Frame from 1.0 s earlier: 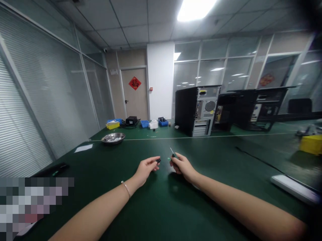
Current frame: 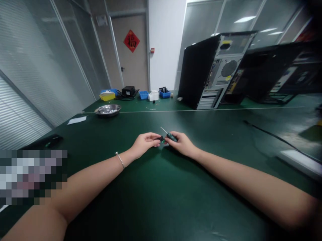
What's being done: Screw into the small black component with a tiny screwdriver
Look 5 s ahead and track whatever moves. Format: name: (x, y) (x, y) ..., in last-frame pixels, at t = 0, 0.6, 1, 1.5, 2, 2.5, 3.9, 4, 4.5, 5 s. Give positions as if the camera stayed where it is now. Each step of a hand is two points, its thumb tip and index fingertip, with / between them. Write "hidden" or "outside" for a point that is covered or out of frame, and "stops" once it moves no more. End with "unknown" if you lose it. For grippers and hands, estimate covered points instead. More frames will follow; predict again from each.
small black plastic component: (160, 139) (160, 141) (160, 141) (160, 142) (159, 141) (160, 142) (160, 140) (158, 138) (154, 136) (155, 134)
tiny green circuit board: (164, 142) (166, 143) (168, 143) (163, 145) (162, 143) (162, 144) (161, 143) (157, 139) (154, 136) (154, 135)
left hand: (161, 143)/(161, 137) (160, 145)/(160, 140) (161, 145)/(160, 140) (163, 144)/(158, 140) (163, 147)/(160, 141) (164, 148)/(160, 142) (163, 143)/(161, 139) (158, 138)/(158, 137) (154, 135)/(154, 135) (153, 133)/(155, 132)
right hand: (165, 140)/(167, 143) (168, 140)/(169, 144) (168, 142)/(168, 143) (164, 141)/(166, 142) (163, 140)/(165, 144) (164, 141)/(166, 144) (164, 142)/(163, 139) (165, 140)/(162, 136) (164, 141)/(159, 140) (166, 140)/(160, 140)

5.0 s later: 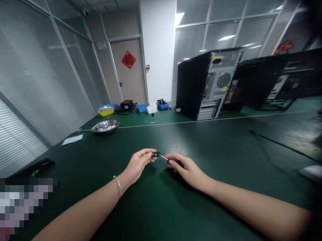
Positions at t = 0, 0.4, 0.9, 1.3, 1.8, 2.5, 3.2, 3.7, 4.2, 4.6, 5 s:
small black plastic component: (156, 154) (156, 156) (157, 159) (158, 159) (152, 159) (153, 156) (155, 157) (157, 159) (157, 158) (155, 157) (154, 160)
left hand: (154, 152)/(156, 151) (155, 153)/(158, 153) (157, 156)/(158, 156) (157, 156)/(159, 156) (154, 152)/(151, 151) (155, 152)/(156, 151) (160, 160)/(160, 154) (158, 158)/(160, 156) (158, 159)/(160, 157) (157, 154)/(157, 154) (161, 162)/(162, 160)

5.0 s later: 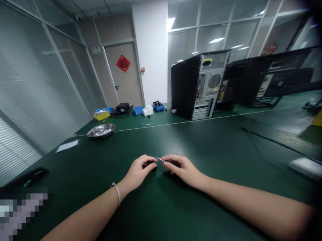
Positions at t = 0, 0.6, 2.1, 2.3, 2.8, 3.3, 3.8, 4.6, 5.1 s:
small green-handled screwdriver: (168, 162) (170, 158) (169, 167) (169, 169) (170, 169) (171, 166) (171, 160) stops
small black plastic component: (150, 163) (156, 169) (160, 170) (160, 171) (161, 166) (161, 166) stops
left hand: (157, 164)/(159, 162) (163, 175)/(159, 164) (166, 181)/(162, 165) (164, 177)/(161, 164) (164, 170)/(163, 163) (163, 170)/(164, 160) (165, 173)/(164, 162) stops
right hand: (163, 163)/(158, 162) (166, 162)/(164, 160) (166, 175)/(163, 166) (165, 177)/(163, 168) (164, 174)/(161, 165) (165, 171)/(160, 157) (166, 166)/(162, 155) (165, 171)/(161, 164) (164, 170)/(163, 164)

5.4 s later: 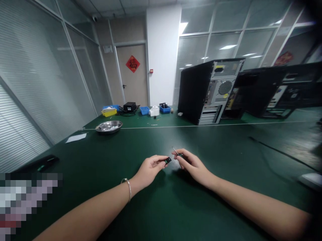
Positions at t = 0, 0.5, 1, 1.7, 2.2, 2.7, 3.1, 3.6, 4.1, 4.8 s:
small green-handled screwdriver: (179, 155) (175, 160) (175, 162) stops
small black plastic component: (167, 161) (163, 159) (161, 159) (160, 160) (159, 159) (155, 154) (159, 156) (159, 158) stops
tiny green circuit board: (168, 160) (162, 160) (160, 159) stops
left hand: (167, 163)/(170, 159) (161, 159)/(165, 156) (164, 161)/(165, 156) (164, 162)/(164, 158) (163, 160)/(164, 157) (161, 159)/(160, 153) (161, 160)/(162, 153) (162, 161)/(165, 157) stops
right hand: (176, 157)/(172, 155) (173, 163)/(167, 157) (172, 164)/(165, 159) stops

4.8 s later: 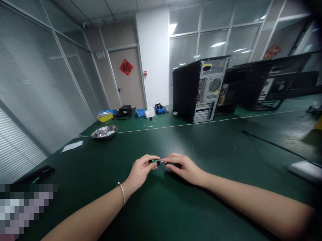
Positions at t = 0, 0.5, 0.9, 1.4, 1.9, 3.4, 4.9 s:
small green-handled screwdriver: (170, 163) (169, 163) (168, 168) (149, 186) (150, 184) (168, 180) (168, 172)
small black plastic component: (155, 162) (155, 162) (154, 159) (152, 159) (152, 160) (159, 170) (159, 165)
tiny green circuit board: (154, 161) (145, 189) (145, 189) hidden hidden hidden (160, 166)
left hand: (158, 164)/(161, 160) (158, 163)/(160, 158) (156, 160)/(157, 154) (156, 162)/(153, 157) (156, 162)/(153, 158) (162, 171)/(168, 163) (165, 171)/(164, 161)
right hand: (166, 165)/(159, 162) (166, 165)/(159, 161) (165, 173)/(164, 171) (149, 192)/(144, 188) (149, 190)/(146, 189) (169, 175)/(167, 177) (168, 170)/(161, 168)

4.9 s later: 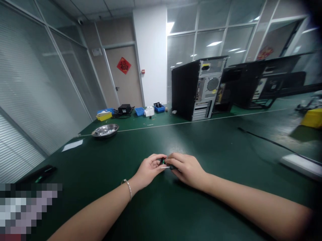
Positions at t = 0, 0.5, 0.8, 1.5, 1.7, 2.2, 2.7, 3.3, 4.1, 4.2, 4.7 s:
small green-handled screwdriver: (172, 167) (172, 165) (172, 163) (175, 158) (173, 161) stops
small black plastic component: (163, 161) (164, 163) (163, 163) (164, 160) (162, 162) (163, 164) (163, 160) (161, 156) (157, 156) stops
tiny green circuit board: (164, 162) (165, 165) (165, 164) (165, 161) (165, 164) (165, 163) (165, 162) (161, 157) (156, 155) (156, 156) (158, 158)
left hand: (169, 167)/(168, 157) (169, 170)/(167, 158) (169, 171)/(166, 159) (167, 165)/(165, 158) (166, 166)/(166, 161) (166, 167)/(166, 163) (166, 163)/(165, 159) (163, 158)/(161, 154) (160, 156)/(159, 152) (161, 157)/(160, 152) (162, 159)/(163, 154)
right hand: (172, 166)/(165, 164) (169, 167)/(167, 164) (168, 167)/(167, 163) (169, 160)/(166, 156) (167, 162)/(165, 160) (169, 167)/(165, 162) (167, 162)/(166, 158) (168, 161)/(165, 158) (168, 162)/(162, 156) stops

